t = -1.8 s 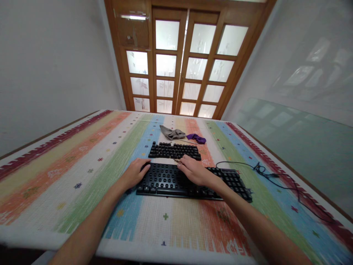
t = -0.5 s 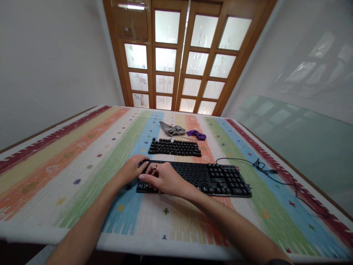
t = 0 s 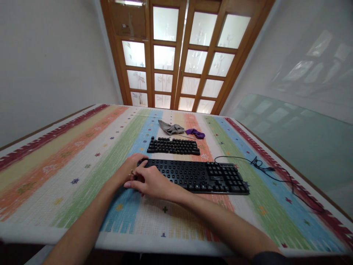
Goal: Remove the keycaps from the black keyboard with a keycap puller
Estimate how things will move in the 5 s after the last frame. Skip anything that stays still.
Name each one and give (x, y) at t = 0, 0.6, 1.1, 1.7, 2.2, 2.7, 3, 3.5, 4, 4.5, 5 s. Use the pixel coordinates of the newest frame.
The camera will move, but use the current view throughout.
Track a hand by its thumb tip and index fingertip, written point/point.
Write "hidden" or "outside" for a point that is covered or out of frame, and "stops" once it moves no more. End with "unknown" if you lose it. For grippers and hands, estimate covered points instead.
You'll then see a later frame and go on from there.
metal keycap puller: (133, 175) (149, 158) (154, 153) (160, 150) (166, 146) (170, 142) (171, 141) (168, 143) (166, 145) (163, 149) (154, 167)
small black keycap: hidden hidden (151, 156) (148, 159) (146, 150) (144, 151) (146, 153) (147, 154) stops
left hand: (147, 162)/(148, 160) (145, 163)/(148, 163) (149, 156)/(151, 155) (151, 162)/(150, 158) (149, 152)/(146, 151) (145, 153)/(145, 152) (146, 154)/(146, 153) (147, 156)/(146, 150) (149, 155)/(147, 151) (149, 155)/(148, 151) (147, 155)/(147, 151)
right hand: (124, 186)/(133, 185) (140, 163)/(143, 169) (153, 150)/(154, 152) (156, 149)/(156, 152) (161, 147)/(160, 150) (164, 143)/(163, 147) (165, 142)/(164, 145) (163, 144)/(163, 147) (162, 147)/(161, 150) (158, 153)/(158, 157) (148, 175)/(150, 177)

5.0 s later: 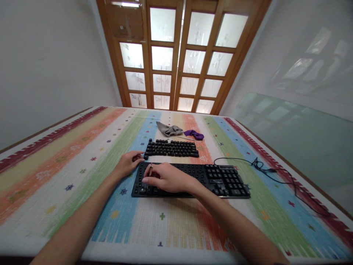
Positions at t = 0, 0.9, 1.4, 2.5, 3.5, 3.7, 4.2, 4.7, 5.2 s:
metal keycap puller: (150, 172) (134, 190) (130, 194) (159, 154) (163, 147) (168, 141) (172, 139) (169, 145) (165, 151)
small black keycap: (142, 191) hidden hidden (149, 160) (146, 157) (150, 157) stops
left hand: (143, 159)/(144, 155) (147, 165)/(141, 168) (147, 165)/(142, 168) (146, 160)/(144, 164) (147, 159)/(147, 155) (151, 160)/(151, 156) (153, 160)/(152, 161) (149, 159)/(150, 154) (147, 160)/(147, 154)
right hand: (143, 181)/(145, 183) (127, 199)/(135, 198) (124, 201)/(131, 199) (152, 157)/(152, 160) (159, 149)/(157, 151) (164, 143)/(163, 145) (167, 142)/(165, 143) (163, 148)/(162, 152) (161, 155)/(161, 159)

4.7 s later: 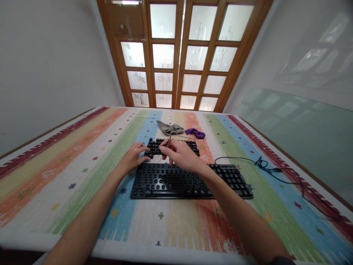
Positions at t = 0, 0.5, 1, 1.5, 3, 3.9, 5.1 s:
metal keycap puller: (167, 144) (163, 151) (161, 158) (161, 173) (167, 153) (166, 152) (166, 149)
small black keycap: (148, 193) (148, 193) (148, 193) (148, 193) (161, 158) (156, 159) (156, 154)
left hand: (149, 159)/(150, 153) (147, 159)/(147, 153) (146, 158)/(146, 155) (148, 156)/(145, 162) (155, 165)/(159, 163) (156, 163)/(157, 158) (155, 157)/(153, 153)
right hand: (161, 148)/(160, 152) (158, 154)/(159, 159) (153, 166)/(154, 168) (149, 185)/(154, 186) (161, 152)/(160, 157) (161, 153)/(160, 156) (163, 150)/(160, 153)

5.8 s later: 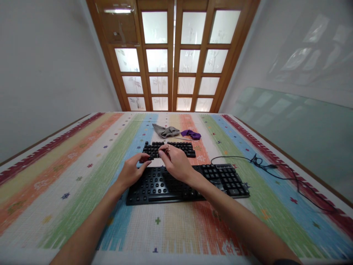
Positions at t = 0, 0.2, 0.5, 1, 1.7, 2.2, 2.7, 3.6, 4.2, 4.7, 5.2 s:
metal keycap puller: (165, 150) (169, 146) (168, 146) (166, 148) (165, 151) (165, 154) (168, 174) (171, 201) (173, 206) (173, 211) (174, 210)
left hand: (150, 161)/(149, 158) (150, 160)/(151, 158) (151, 161)/(152, 159) (151, 161)/(152, 160) (148, 162)/(149, 157) (146, 162)/(147, 158) (160, 192)/(158, 182) (160, 199)/(160, 198) (161, 198)/(160, 201) (161, 199)/(159, 203) (164, 197)/(162, 198)
right hand: (161, 152)/(158, 153) (164, 148)/(161, 150) (163, 148)/(160, 151) (161, 151)/(159, 153) (160, 153)/(158, 156) (158, 157)/(157, 159) (168, 179)/(172, 183) (174, 199)/(174, 195) (170, 203)/(174, 195) stops

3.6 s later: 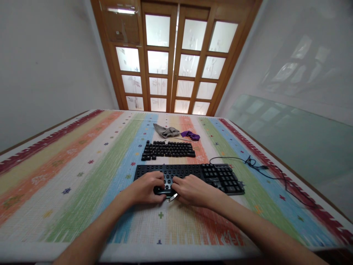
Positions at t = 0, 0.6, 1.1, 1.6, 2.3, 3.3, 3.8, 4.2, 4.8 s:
metal keycap puller: (173, 197) (175, 202) (175, 207) (175, 206) (179, 171) (170, 160) (167, 160) stops
long black spacebar keycap: (165, 191) (168, 195) (169, 195) (170, 195) (170, 169) (162, 159) stops
left hand: (163, 196)/(162, 195) (164, 194)/(163, 197) (164, 195)/(162, 199) (167, 193)/(164, 195) (166, 170)/(167, 169) (152, 161)/(151, 158) (154, 160)/(156, 158) stops
right hand: (176, 196)/(176, 191) (172, 199)/(175, 192) (173, 197)/(177, 194) (172, 197)/(176, 193) (176, 175)/(174, 172) (173, 161)/(174, 160) (170, 161)/(171, 159) (169, 161)/(169, 159) (169, 160)/(168, 159)

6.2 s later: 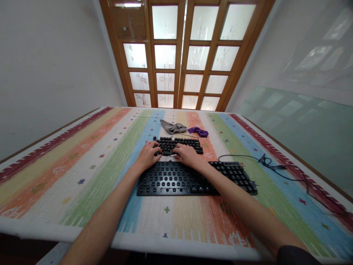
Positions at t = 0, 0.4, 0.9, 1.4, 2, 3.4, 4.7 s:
metal keycap puller: (174, 155) (173, 155) (174, 155) (174, 155) (173, 155) (205, 188) (202, 176)
long black spacebar keycap: (167, 153) (167, 154) (167, 153) (167, 153) (166, 153) (175, 153) (175, 153)
left hand: (160, 155)/(161, 155) (159, 155)/(160, 155) (160, 155)/(160, 154) (159, 155)/(160, 153) (159, 155)/(161, 154) (187, 184)/(187, 182) (194, 192)/(194, 188)
right hand: (175, 157)/(174, 154) (174, 157)/(173, 154) (175, 156)/(173, 154) (174, 156)/(173, 153) (175, 155)/(173, 153) (206, 192)/(201, 189) (203, 181)/(197, 177)

